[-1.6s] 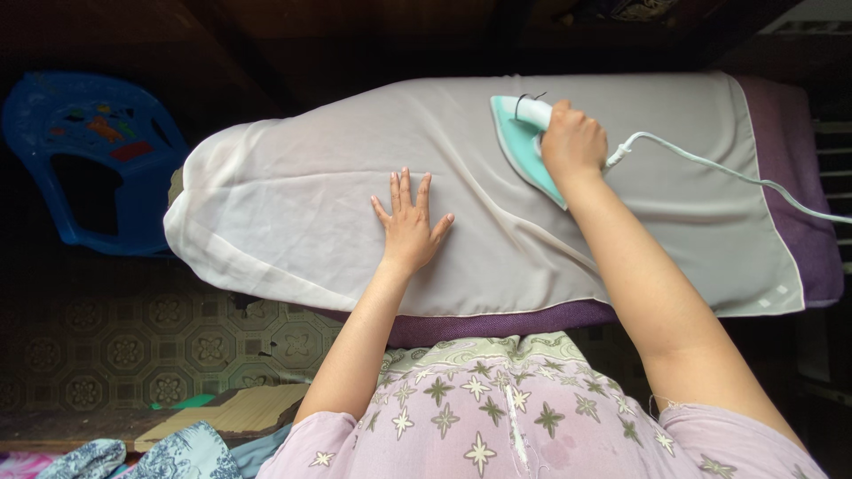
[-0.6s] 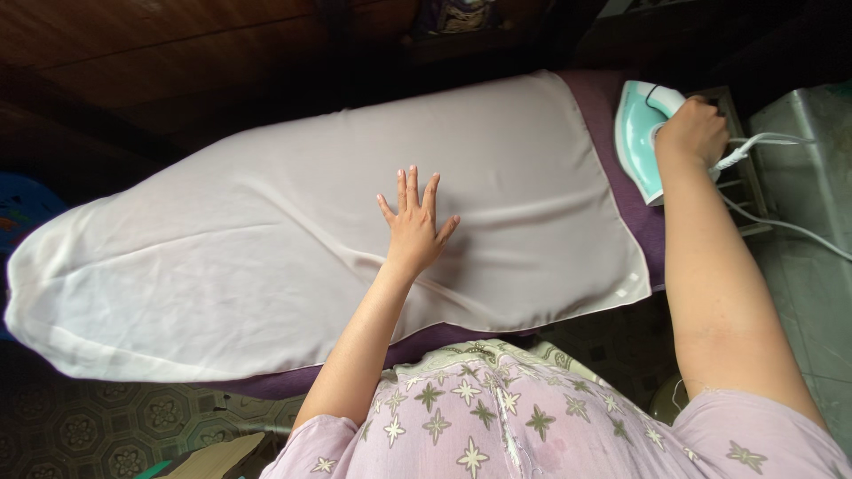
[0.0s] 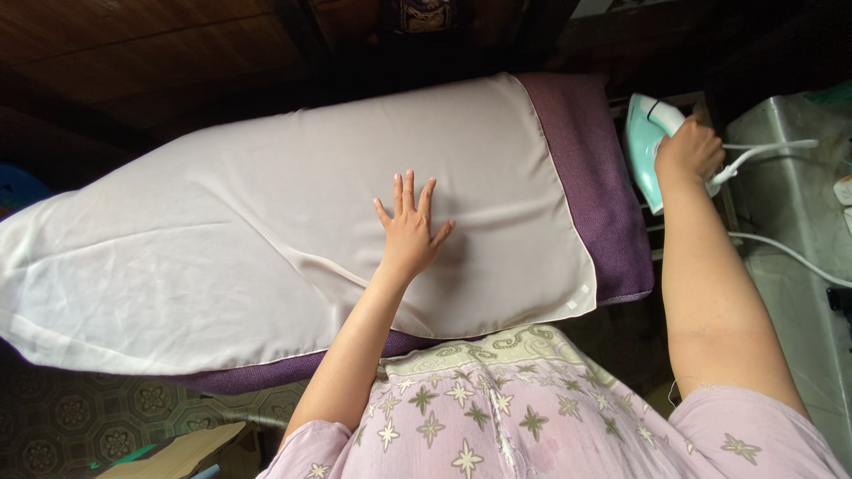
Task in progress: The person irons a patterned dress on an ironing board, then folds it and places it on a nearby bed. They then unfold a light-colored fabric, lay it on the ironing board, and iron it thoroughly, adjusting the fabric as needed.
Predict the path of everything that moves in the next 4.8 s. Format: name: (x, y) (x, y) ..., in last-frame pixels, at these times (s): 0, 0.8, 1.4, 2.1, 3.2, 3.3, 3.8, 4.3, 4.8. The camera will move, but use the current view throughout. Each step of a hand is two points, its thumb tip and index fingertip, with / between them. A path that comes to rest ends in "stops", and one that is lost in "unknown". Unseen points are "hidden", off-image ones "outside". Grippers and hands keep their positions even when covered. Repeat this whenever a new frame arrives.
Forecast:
teal and white iron: (658, 146) (625, 159) stops
light cream fabric: (313, 229) (313, 229) (299, 228) (305, 230) (308, 223) (306, 225) (320, 172) (236, 121) (310, 203)
white power cord: (792, 145) (496, 313) stops
left hand: (452, 222)/(430, 180) (393, 235)/(360, 199) (341, 257)/(310, 225) (308, 262)/(276, 232) (190, 292)/(197, 296) (200, 296)/(205, 293) (121, 204)/(147, 197) outside (156, 319)/(141, 333)
right hand: (668, 137)/(692, 128) (431, 196)/(427, 159) (499, 153)/(479, 144) (428, 274)/(408, 270) (367, 293)/(370, 277) (370, 331)/(365, 292) (422, 136)/(408, 142) unknown

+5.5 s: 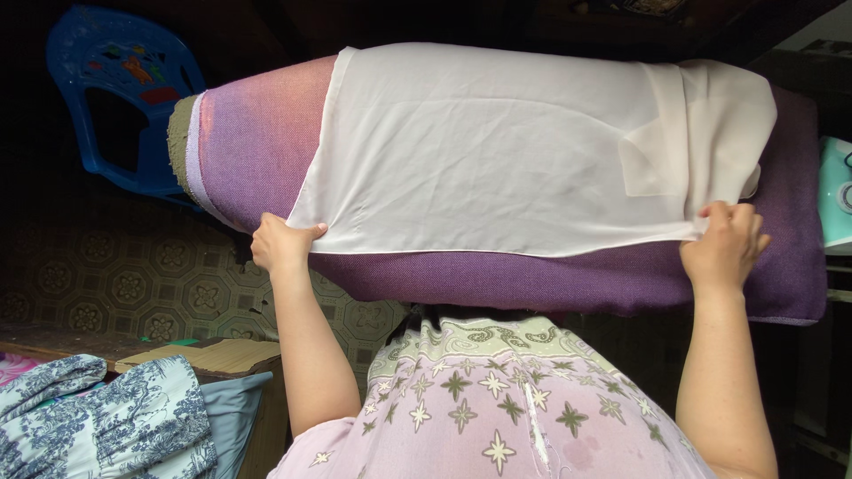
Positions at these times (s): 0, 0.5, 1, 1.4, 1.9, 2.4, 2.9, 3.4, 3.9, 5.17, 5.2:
light cream fabric: (532, 149) (533, 163) (517, 175) (533, 178) (552, 172) (543, 163) (550, 170) (549, 176) (530, 159) (581, 140) (581, 140)
left hand: (323, 230)/(281, 226) (580, 259)/(599, 227) (630, 265)/(632, 201) (607, 280)/(664, 238) (514, 200)/(521, 177) (339, 131)/(290, 111) (358, 74)/(325, 50) (318, 65)/(307, 33) (343, 167)/(324, 171) (567, 217)/(576, 182) (576, 217)/(585, 178)
right hand: (694, 239)/(704, 222) (659, 216)/(660, 201) (652, 213)/(673, 175) (826, 257)/(810, 239) (601, 273)/(597, 242) (489, 246)/(487, 223) (401, 238)/(392, 197) (406, 248)/(398, 206) (400, 261)/(400, 247) (646, 229)/(638, 216) (659, 224)/(653, 209)

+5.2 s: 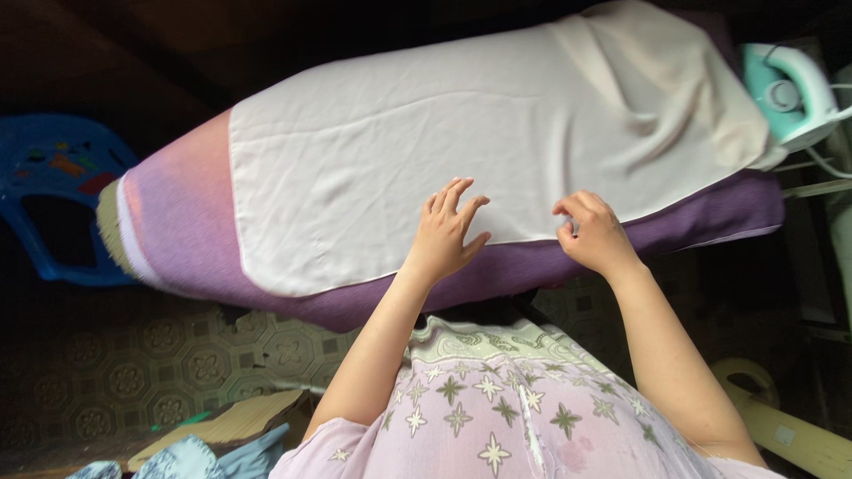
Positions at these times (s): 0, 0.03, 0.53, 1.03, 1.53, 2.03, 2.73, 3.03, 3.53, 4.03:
teal and white iron: (785, 96) (785, 96) (770, 115) (752, 136) outside (607, 171) (542, 193) (536, 146) (511, 75) (503, 122)
white power cord: (829, 168) (829, 168) (829, 168) (829, 168) (842, 184) (810, 176) (736, 197) (731, 180) (702, 105) (687, 120)
left hand: (487, 234)/(485, 198) (496, 231)/(493, 193) (609, 198)/(606, 137) (616, 193)/(607, 134) (585, 189)/(563, 135) (500, 193)/(488, 154) (466, 212)/(446, 167) (464, 217)/(446, 173) (453, 218)/(435, 177) (443, 223)/(423, 181)
right hand: (569, 225)/(558, 214) (579, 217)/(569, 204) (728, 140)/(756, 104) (759, 133)/(779, 106) outside (615, 167)/(617, 125) (560, 195)/(574, 138) (557, 149)/(565, 89) (527, 64)/(532, 11) (505, 82)/(532, 84)

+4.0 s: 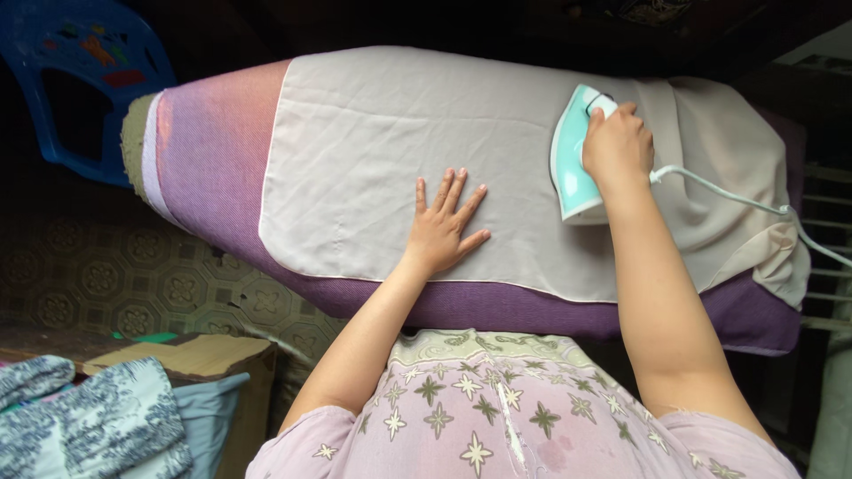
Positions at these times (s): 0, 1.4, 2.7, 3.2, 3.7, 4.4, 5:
teal and white iron: (584, 153) (549, 122) (441, 164) (451, 113) (390, 211) (337, 221) (335, 127)
white power cord: (759, 205) (720, 173) (653, 169) (636, 132) (601, 189) (557, 203) (533, 139)
left hand: (488, 233)/(482, 186) (473, 266)/(464, 198) (360, 195)/(329, 150) (359, 198)/(328, 152) (345, 196)/(325, 159) (312, 199)/(293, 164) (313, 217)/(281, 176)
right hand: (597, 113)/(621, 123) (550, 79)/(587, 88) (438, 154)/(481, 142) (438, 87)/(484, 86) (390, 204)/(432, 187) (354, 216)/(393, 199) (327, 104)/(371, 95)

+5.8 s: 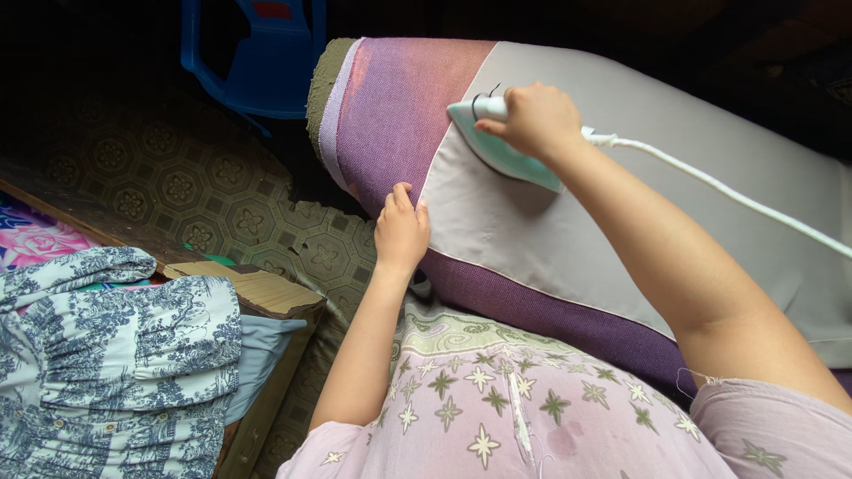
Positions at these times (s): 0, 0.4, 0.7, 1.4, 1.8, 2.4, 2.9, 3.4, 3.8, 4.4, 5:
teal and white iron: (509, 138) (465, 205) (451, 229) (446, 220) (562, 108) (565, 198) (530, 244) (530, 126) (469, 215) (497, 99) (635, 102)
white power cord: (726, 190) (695, 267) (643, 272) (637, 266) (757, 147) (772, 240) (734, 292) (718, 183) (676, 268) (704, 149) (802, 179)
left hand: (424, 203)/(409, 187) (377, 192)/(371, 174) (361, 186)/(355, 166) (355, 174)/(352, 155) (429, 176)/(424, 154) (449, 158)/(445, 130) (446, 167)/(419, 125) (410, 182)/(389, 171) (374, 169)/(365, 154) (401, 165)/(398, 138) (466, 171)/(459, 137)
right hand: (478, 130)/(515, 118) (433, 211)/(464, 192) (419, 238)/(452, 220) (416, 227)/(448, 210) (535, 91)/(580, 80) (539, 195)/(577, 184) (501, 248)/(542, 241) (500, 104)/(540, 104) (436, 221)/(472, 207) (468, 85)/(509, 73) (624, 66)/(670, 75)

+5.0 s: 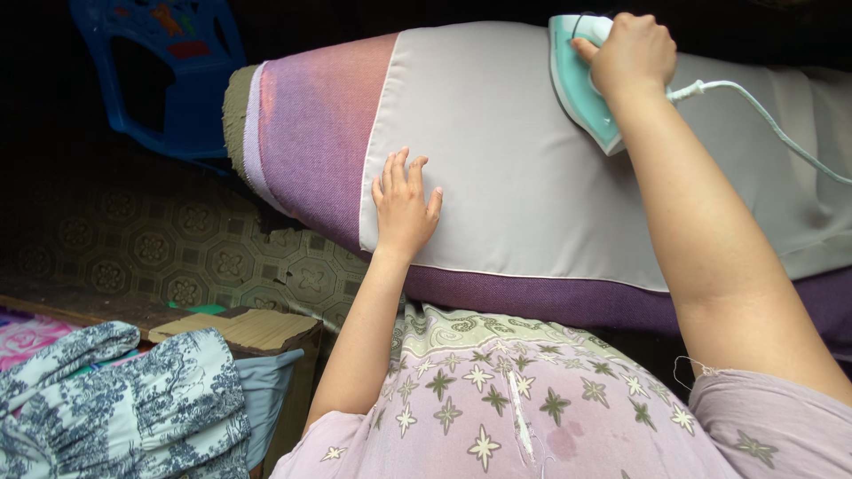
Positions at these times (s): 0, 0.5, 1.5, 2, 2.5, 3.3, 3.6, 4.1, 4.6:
teal and white iron: (591, 80) (630, 197) (821, 178) outside outside outside stops
white power cord: (775, 128) (832, 211) outside outside outside outside outside outside outside
left hand: (437, 191)/(421, 159) (475, 178)/(468, 147) (582, 183)/(582, 149) (673, 192)/(679, 152) (768, 219)/(785, 169) (791, 215)/(805, 166) (789, 218)/(805, 168) (813, 247)/(841, 201) (839, 268)/outside
right hand: (571, 48)/(619, 48) (586, 189)/(625, 182) (745, 148)/(786, 164) outside outside outside outside outside outside

